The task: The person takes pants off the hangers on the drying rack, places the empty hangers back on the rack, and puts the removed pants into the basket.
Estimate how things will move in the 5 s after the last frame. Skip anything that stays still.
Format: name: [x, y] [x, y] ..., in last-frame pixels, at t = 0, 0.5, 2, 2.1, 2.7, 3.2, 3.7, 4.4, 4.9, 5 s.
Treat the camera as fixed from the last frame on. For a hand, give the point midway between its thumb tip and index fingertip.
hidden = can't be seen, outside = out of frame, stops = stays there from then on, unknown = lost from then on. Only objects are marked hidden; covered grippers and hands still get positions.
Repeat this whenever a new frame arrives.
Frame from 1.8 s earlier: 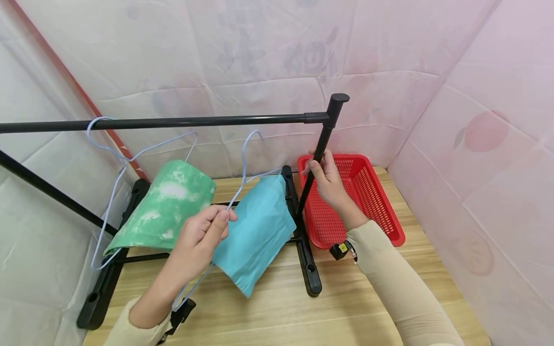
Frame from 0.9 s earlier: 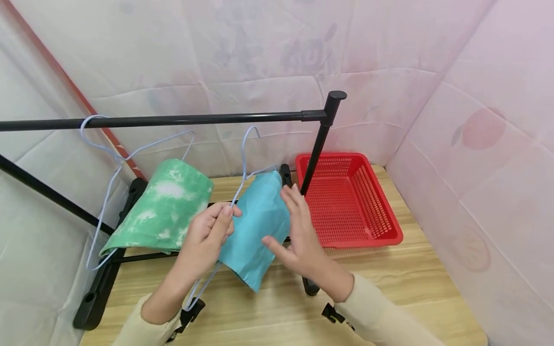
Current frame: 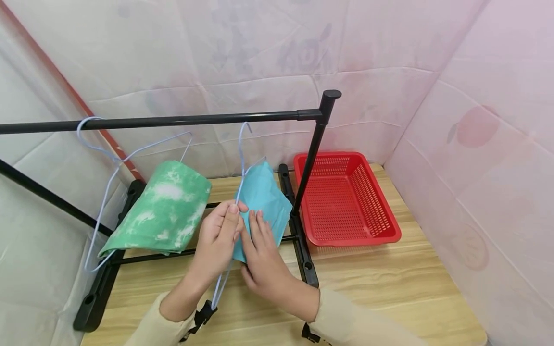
turquoise shorts: [263, 204] [263, 201] [249, 201] [248, 201] [245, 208] [256, 210] [278, 212] [299, 218] [333, 219] [343, 221]
light blue wire hanger: [237, 199] [239, 199] [229, 200] [228, 200] [223, 202] [219, 202] stops
left hand: [249, 211] [251, 212] [242, 203] [241, 203] [235, 205] [231, 207] stops
right hand: [248, 244] [252, 240] [264, 222] [264, 221] [278, 209] [298, 200] [324, 190] [352, 190] [390, 191] [398, 194]

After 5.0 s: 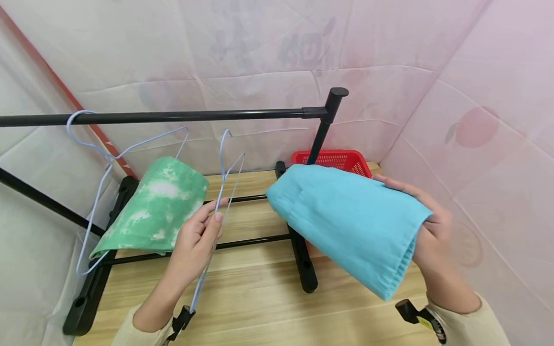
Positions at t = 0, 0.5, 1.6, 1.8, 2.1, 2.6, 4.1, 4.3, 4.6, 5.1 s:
turquoise shorts: [349, 221] [385, 226] [355, 188] [345, 184] [338, 181] [330, 192] hidden [333, 203] [334, 203] [340, 201]
left hand: [230, 207] [229, 208] [228, 209] [228, 210] [230, 209] [231, 209] [233, 216] stops
right hand: [405, 194] [446, 198] [395, 162] [382, 159] [372, 160] [357, 173] unknown

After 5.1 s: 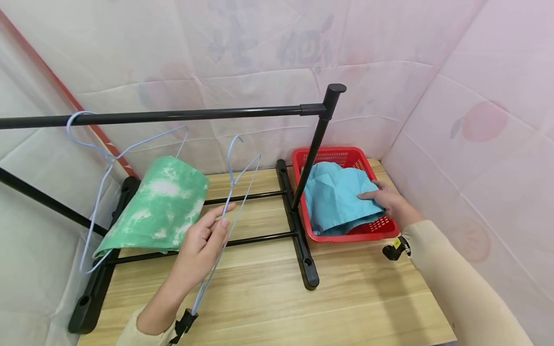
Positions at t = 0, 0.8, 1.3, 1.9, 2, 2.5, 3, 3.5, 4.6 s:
light blue wire hanger: [229, 202] [231, 202] [232, 203] [233, 202] [233, 202] [235, 202] [242, 202] [239, 201] [237, 199]
left hand: [237, 214] [240, 215] [239, 215] [241, 215] [241, 215] [243, 213] [249, 214] [247, 213] [245, 212]
right hand: [378, 185] [383, 181] [372, 190] [335, 203] [329, 207] [320, 215] [321, 216] [339, 209] [337, 208]

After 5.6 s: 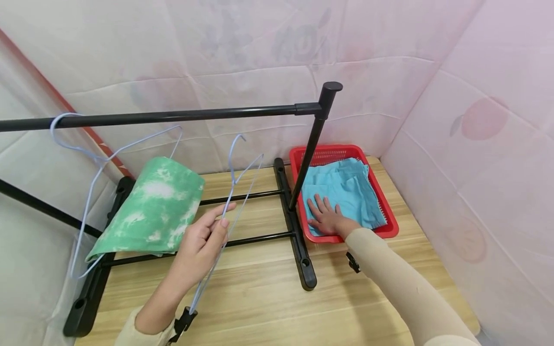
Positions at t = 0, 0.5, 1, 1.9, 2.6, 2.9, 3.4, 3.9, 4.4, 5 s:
right hand: [317, 211] [319, 201] [316, 193] [322, 195] [342, 197] [342, 198] [342, 202] [349, 220] [347, 221] [329, 186]

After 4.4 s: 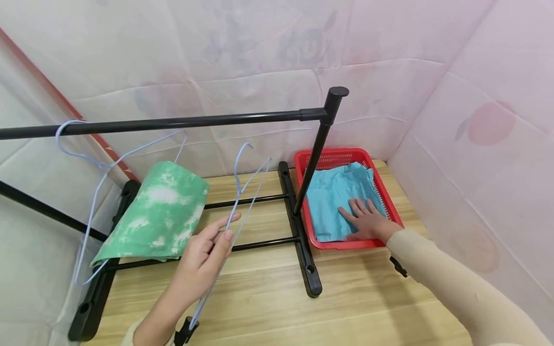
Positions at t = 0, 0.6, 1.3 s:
right hand: [352, 226] [335, 191] unknown

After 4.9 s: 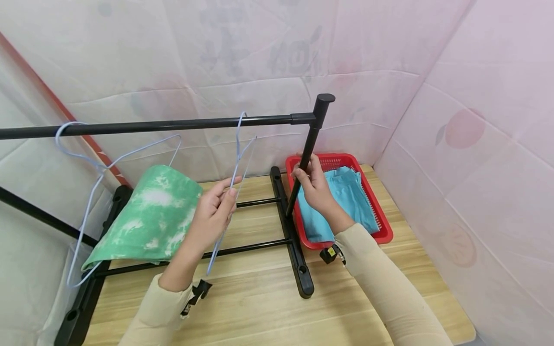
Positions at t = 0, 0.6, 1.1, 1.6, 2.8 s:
left hand: [246, 184] [247, 187] [248, 193] [246, 202] unknown

